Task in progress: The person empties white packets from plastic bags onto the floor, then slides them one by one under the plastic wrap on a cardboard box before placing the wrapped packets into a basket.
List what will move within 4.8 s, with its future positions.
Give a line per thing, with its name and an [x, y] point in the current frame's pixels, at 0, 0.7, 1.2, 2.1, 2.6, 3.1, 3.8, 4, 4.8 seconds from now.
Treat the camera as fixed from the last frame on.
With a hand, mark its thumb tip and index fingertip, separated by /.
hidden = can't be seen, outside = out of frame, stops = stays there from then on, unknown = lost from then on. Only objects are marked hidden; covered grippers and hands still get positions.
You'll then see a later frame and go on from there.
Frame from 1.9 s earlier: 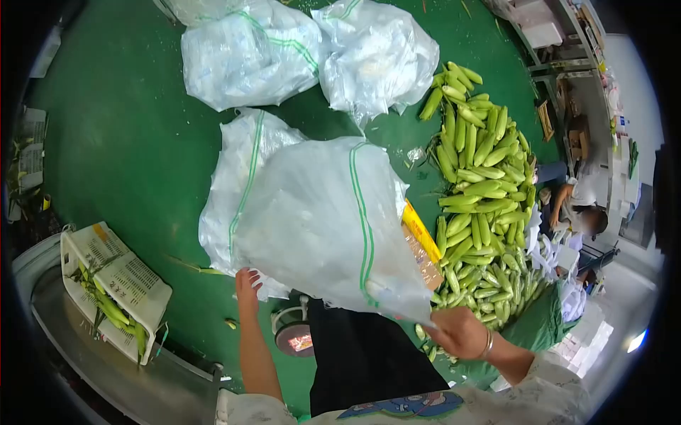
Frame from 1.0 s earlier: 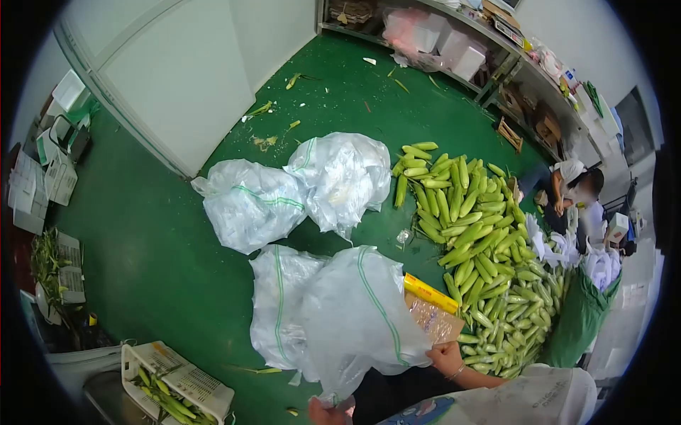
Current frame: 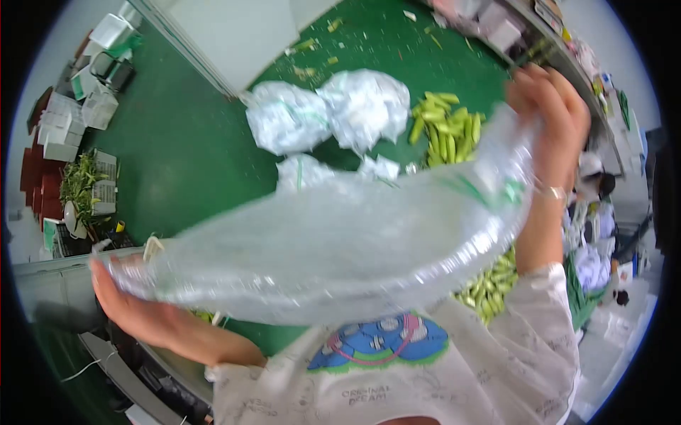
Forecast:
large clear plastic bag with green stripes: [330, 250] [329, 204] [355, 235] [339, 67] [350, 149] stops
white packet: hidden [439, 199] [439, 199] [439, 199] [434, 197] [450, 231] [436, 260] [431, 263] [421, 255]
white packet: hidden [389, 244] [389, 244] [389, 244] [390, 246] [365, 206] [359, 228] stops
left hand: [100, 263]/[105, 253] [63, 265]/[64, 253] [384, 302]/[381, 299] [335, 60]/[320, 45] [385, 251]/[401, 242] [360, 219]/[366, 198] [311, 276]/[306, 276] [312, 277]/[308, 278] [387, 256]/[382, 256]
right hand: [528, 77]/[539, 111] [500, 116]/[509, 162] [368, 308]/[359, 304] [420, 275]/[429, 268] [426, 205]/[444, 199] [443, 238]/[457, 226] [428, 269]/[445, 258] [425, 271]/[442, 259] [417, 261]/[430, 252]

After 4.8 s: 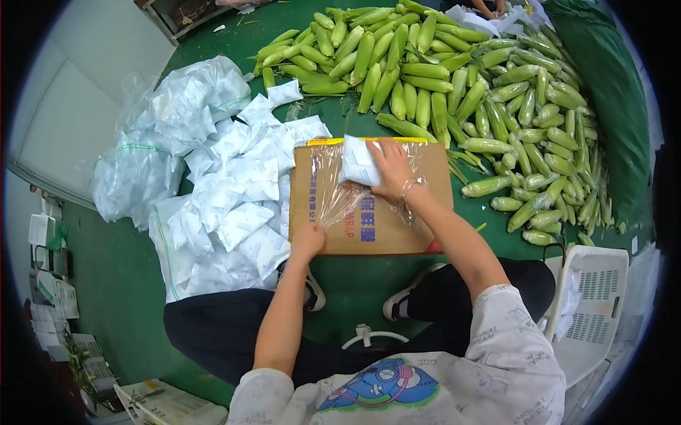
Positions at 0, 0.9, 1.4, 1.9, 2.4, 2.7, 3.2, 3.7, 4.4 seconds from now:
white packet: [361, 161] [377, 202] [355, 247] [387, 196] [367, 331] [401, 331] [362, 290] [452, 316] hidden
clear cling film from a yellow roll: [351, 191] [394, 172] [375, 182] [380, 165] [369, 179] stops
left hand: [320, 228]/[311, 235] [352, 212]/[374, 193] [365, 243]/[367, 222] [381, 210]/[370, 183] [368, 305]/[376, 317] [387, 296]/[405, 304] [331, 282]/[324, 261] [469, 272]/[472, 275] [264, 243]/[258, 253]
right hand: [376, 185]/[373, 142] [432, 203]/[434, 201] [380, 259]/[379, 226] [381, 193]/[363, 194] [359, 234]/[358, 214] [451, 276]/[418, 304] [407, 303]/[433, 274] [457, 314]/[477, 297] [570, 244]/[579, 230]

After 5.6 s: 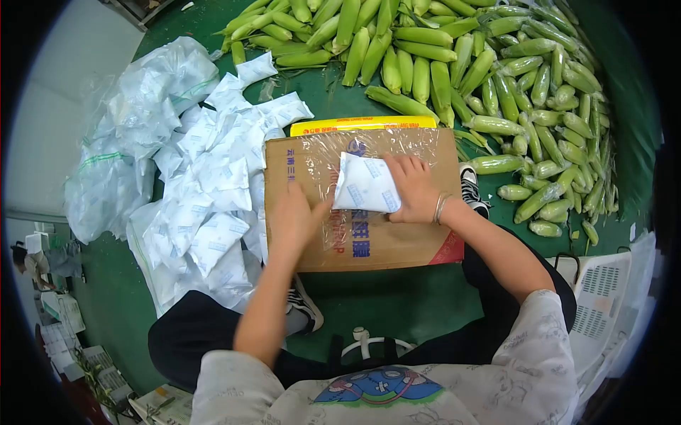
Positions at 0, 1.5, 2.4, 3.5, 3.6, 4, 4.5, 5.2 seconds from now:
white packet: [367, 184] [383, 240] [367, 229] [399, 295] [399, 302] [553, 301] hidden hidden
white packet: hidden hidden hidden hidden hidden hidden [203, 180] [398, 168]
clear cling film from a yellow roll: [346, 154] [349, 171] [368, 154] [370, 172] [370, 179] [370, 179] [370, 179] [398, 203]
left hand: [332, 202]/[307, 187] [359, 259]/[369, 232] [375, 219]/[358, 206] [368, 255]/[373, 239] [387, 266]/[391, 257] [507, 342]/[543, 297] [229, 183]/[196, 159] [384, 194]/[391, 143]
right hand: [387, 215]/[386, 157] [391, 254]/[387, 227] [383, 202]/[353, 195] [382, 344]/[396, 329] [385, 344]/[391, 330] [577, 321]/[581, 302] [592, 330]/[592, 322] [440, 256]/[436, 248]

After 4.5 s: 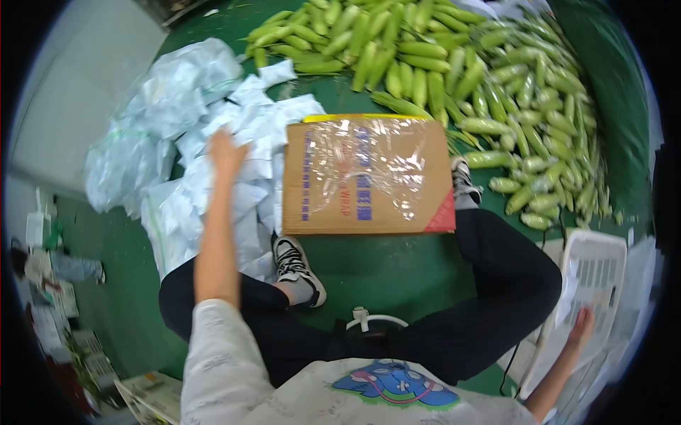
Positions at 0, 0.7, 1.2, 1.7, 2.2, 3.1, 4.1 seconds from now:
white packet: [236, 143] [395, 142] [376, 164] [371, 177] [389, 168] [372, 209] [376, 313]
clear cling film from a yellow roll: [372, 159] [395, 172] [368, 138] [369, 138] [376, 135] [374, 143] [375, 163]
left hand: [259, 147]/[232, 127] [384, 163]/[390, 122] [347, 188]/[328, 153] [360, 168]/[356, 168] [370, 177]/[389, 154] [375, 195]/[366, 173] [394, 306]/[404, 316]
right hand: [590, 307]/[589, 301] [431, 212]/[427, 202] [394, 173]/[395, 145] [395, 201]/[383, 156] [420, 177]/[414, 164] [392, 225]/[383, 201] [384, 270]/[375, 261]

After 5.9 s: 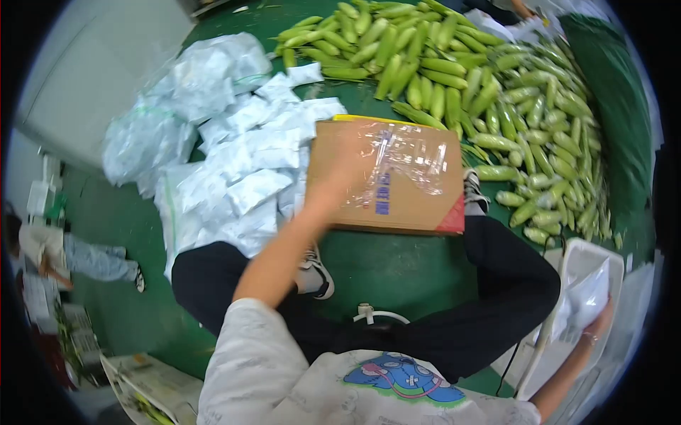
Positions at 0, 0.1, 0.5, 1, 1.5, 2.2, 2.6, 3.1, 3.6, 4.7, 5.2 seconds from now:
white packet: [259, 189] [265, 185] [293, 168] [419, 166] [398, 164] [408, 160] [415, 171] [410, 192] [388, 218] [391, 318] [405, 256]
white packet: [587, 294] [588, 311] hidden hidden hidden hidden hidden hidden hidden hidden hidden
clear cling film from a yellow roll: [399, 161] [399, 161] [414, 152] [409, 130] [390, 145] [402, 130] [411, 137] [412, 154] [407, 160] [403, 160] [432, 177]
left hand: [381, 175]/[375, 174] [300, 183]/[280, 167] [294, 188]/[277, 157] [406, 182]/[416, 146] [358, 199]/[341, 178] [403, 171]/[403, 149] [392, 180]/[411, 158] [392, 201]/[404, 179] [401, 221]/[399, 209] [410, 292]/[409, 310] [389, 231]/[384, 223]
right hand: [607, 294]/[601, 287] [610, 312]/[603, 311] [456, 208]/[460, 192] [451, 183]/[447, 172] [420, 193]/[415, 147] [424, 183]/[403, 149] [451, 138]/[449, 137] [450, 178]/[448, 174] [419, 230]/[415, 196] [394, 202]/[391, 186] [433, 225]/[442, 213]

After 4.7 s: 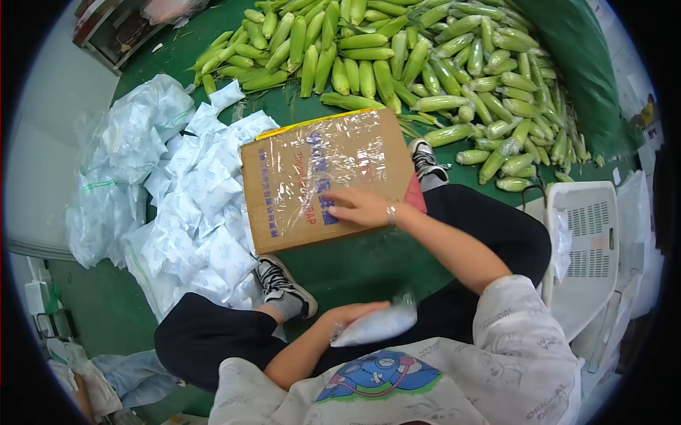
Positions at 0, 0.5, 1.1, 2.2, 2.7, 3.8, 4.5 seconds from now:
white packet: [375, 325] [363, 267] [432, 299] hidden hidden hidden hidden
white packet: hidden hidden hidden [218, 252] [334, 160] [336, 182] [333, 181]
clear cling film from a yellow roll: [330, 165] [363, 177] [363, 177] [332, 162] [318, 131] [326, 138] [328, 150]
left hand: [385, 295]/[392, 311] [335, 249]/[330, 238] [445, 279]/[440, 284] [220, 243]/[199, 260] [334, 158]/[348, 142] [331, 172]/[325, 163] [313, 195]/[334, 168]
right hand: [334, 214]/[328, 194] [382, 227]/[390, 210] [455, 272]/[461, 272] [381, 207]/[387, 190] [389, 186]/[385, 176] [349, 197]/[332, 153] [431, 125]/[430, 123]

